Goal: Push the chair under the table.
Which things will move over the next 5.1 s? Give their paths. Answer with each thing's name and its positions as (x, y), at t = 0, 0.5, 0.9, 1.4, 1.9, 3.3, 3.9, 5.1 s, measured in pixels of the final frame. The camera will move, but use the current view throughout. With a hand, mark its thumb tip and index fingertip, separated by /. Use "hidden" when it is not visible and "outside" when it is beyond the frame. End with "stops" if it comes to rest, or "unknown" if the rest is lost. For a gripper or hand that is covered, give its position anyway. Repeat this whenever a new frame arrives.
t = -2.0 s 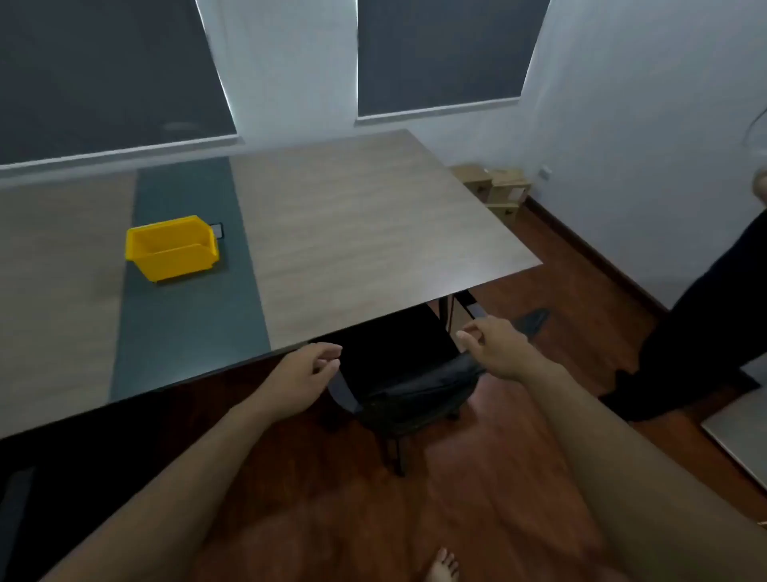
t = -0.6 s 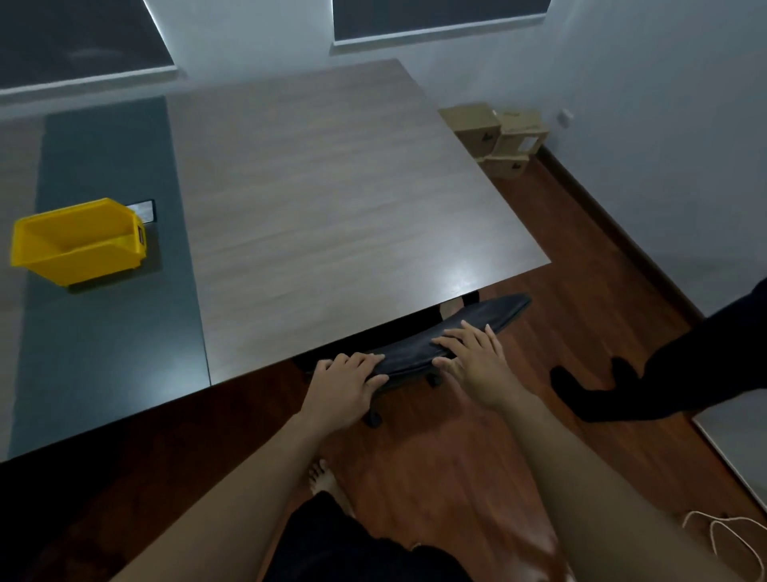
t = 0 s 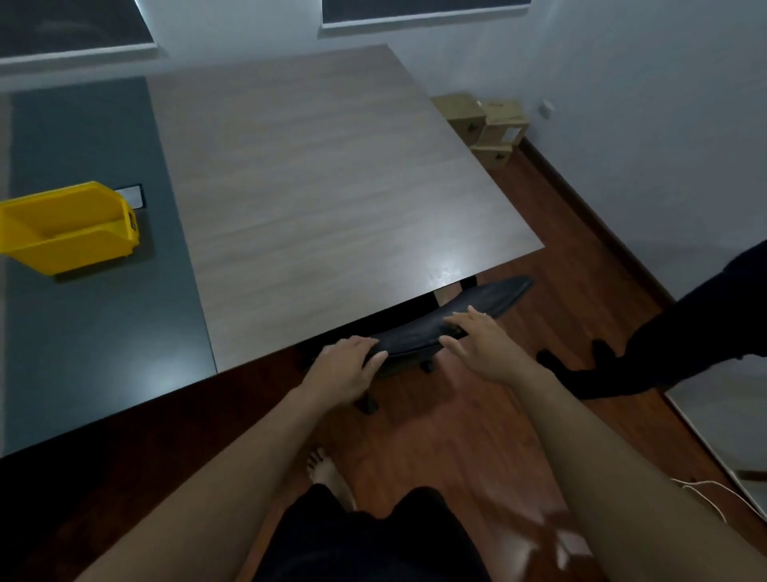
black wheeled office chair: (419, 336) (416, 308) stops
left hand: (384, 352)/(374, 339) (253, 459)/(243, 426) outside outside outside outside outside outside
right hand: (443, 337)/(446, 319) (347, 403)/(355, 368) (203, 509)/(223, 455) outside outside outside outside outside

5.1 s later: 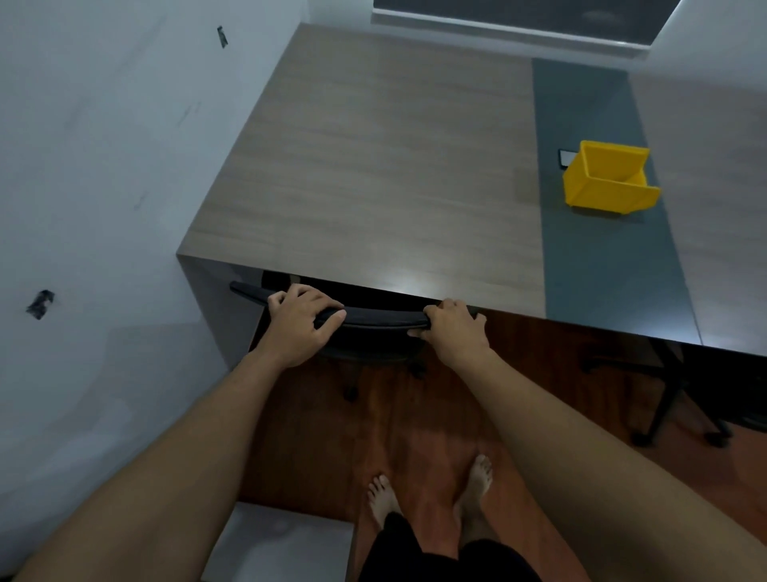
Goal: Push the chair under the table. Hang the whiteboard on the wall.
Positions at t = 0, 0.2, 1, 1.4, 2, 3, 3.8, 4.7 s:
left hand: (340, 311)/(341, 310) (330, 317)/(330, 320) (357, 286)/(356, 292) (366, 286)/(364, 279) (531, 318)/(521, 294) (625, 293)/(601, 270) (591, 300)/(583, 271) (586, 290)/(582, 261)
right hand: (409, 329)/(428, 318) (400, 347)/(421, 336) (424, 315)/(442, 297) (439, 318)/(456, 291) (626, 344)/(647, 311) (671, 303)/(677, 289) (627, 301)/(646, 276) (625, 289)/(643, 267)

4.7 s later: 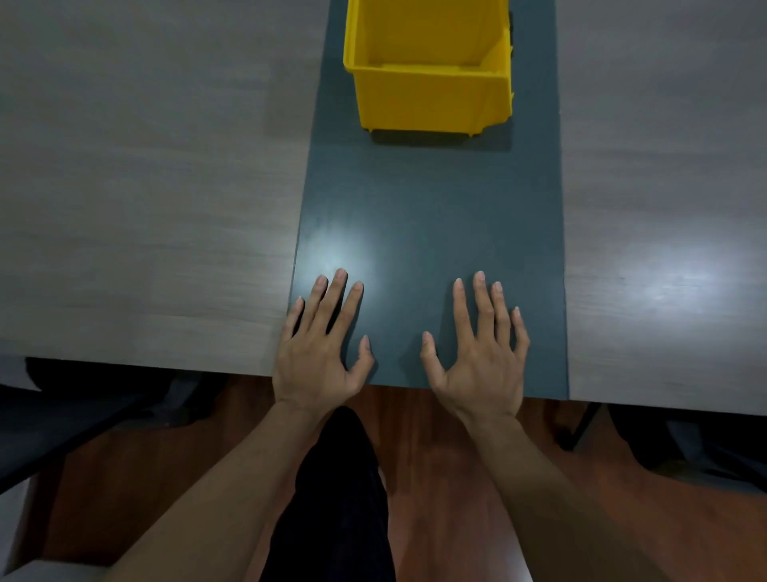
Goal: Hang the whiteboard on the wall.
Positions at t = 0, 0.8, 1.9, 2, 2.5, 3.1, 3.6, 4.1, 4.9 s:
long wooden table with a teal stripe: (437, 90) (436, 59) (448, 16) stops
left hand: (362, 338)/(351, 282) (369, 302)/(356, 245) (259, 351)/(262, 296) (230, 362)/(231, 301) outside unknown
right hand: (434, 333)/(472, 282) (436, 294)/(472, 244) (431, 324)/(461, 277) (428, 329)/(455, 276) (285, 367)/(311, 294) outside unknown

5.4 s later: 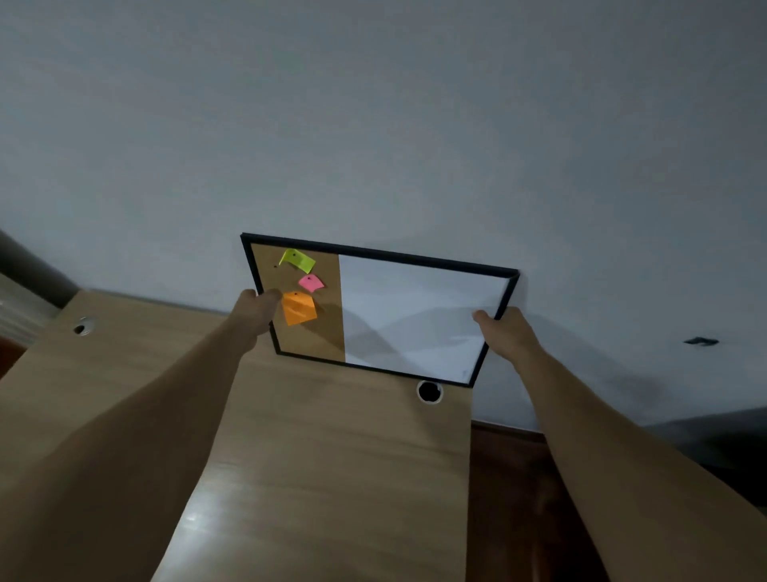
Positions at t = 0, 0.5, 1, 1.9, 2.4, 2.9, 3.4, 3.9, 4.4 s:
black-framed whiteboard with cork panel: (378, 314) (375, 312) (431, 345) (713, 450) outside outside outside outside outside
left hand: (280, 294)/(273, 299) (282, 294)/(272, 270) (315, 319)/(313, 285) (560, 390)/(566, 373) (747, 423)/(716, 416) outside/(761, 382) (762, 360)/(754, 366) outside outside
right hand: (473, 306)/(492, 315) (480, 319)/(493, 313) (550, 359)/(571, 362) outside outside outside outside outside outside

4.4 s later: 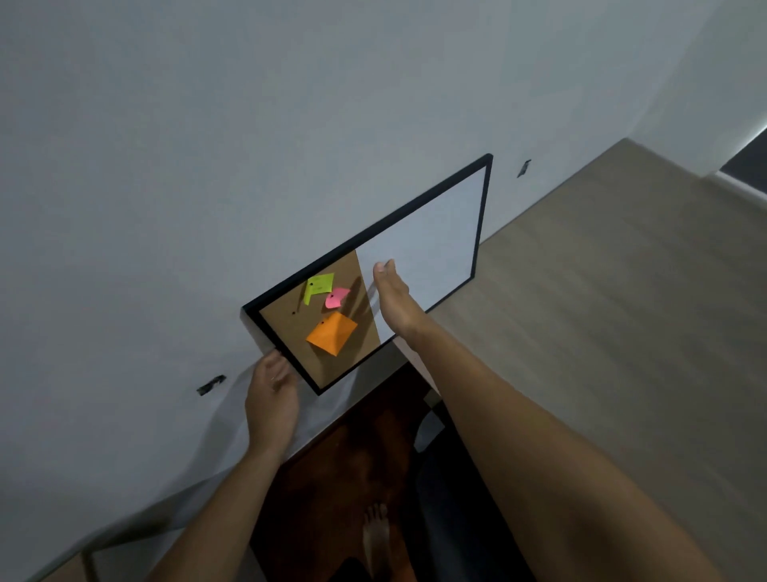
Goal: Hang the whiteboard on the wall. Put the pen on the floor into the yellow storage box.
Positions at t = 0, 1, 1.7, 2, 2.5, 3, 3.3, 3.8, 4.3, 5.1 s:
black-framed whiteboard with cork panel: (389, 278) (462, 228) (448, 232) (448, 232) (448, 232) (448, 232) hidden hidden hidden hidden
left hand: (290, 377)/(282, 353) (385, 319)/(370, 287) (433, 348)/(441, 334) (507, 395)/(514, 378) outside outside unknown
right hand: (378, 263)/(391, 261) (442, 216)/(461, 216) (508, 303)/(530, 300) (598, 403)/(619, 391) outside outside outside unknown

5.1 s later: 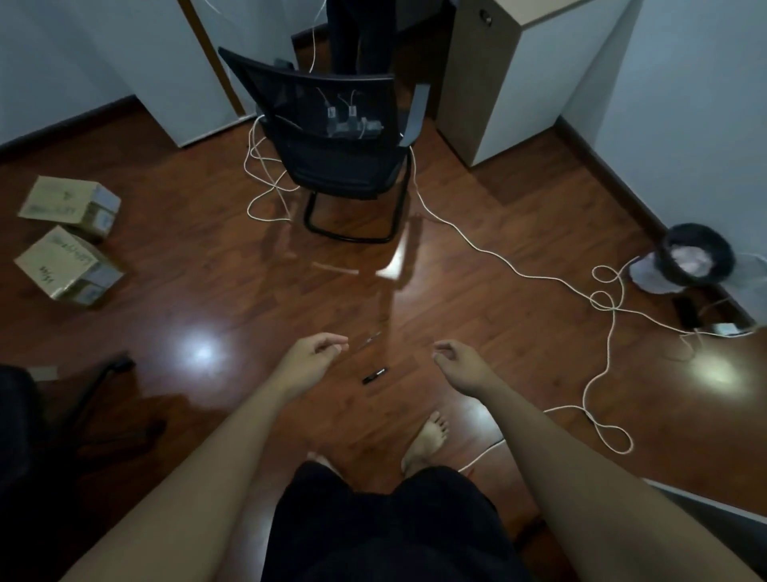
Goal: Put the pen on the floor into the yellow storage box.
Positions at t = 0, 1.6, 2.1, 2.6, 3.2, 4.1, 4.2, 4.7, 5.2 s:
black marker pen: (375, 376) hidden hidden (379, 365) (358, 346) (232, 363) (210, 378) (71, 533) outside
white highlighter with green cap: (455, 495) (455, 495) (456, 490) (471, 479) (501, 456) (271, 369) (237, 376) (3, 543) outside

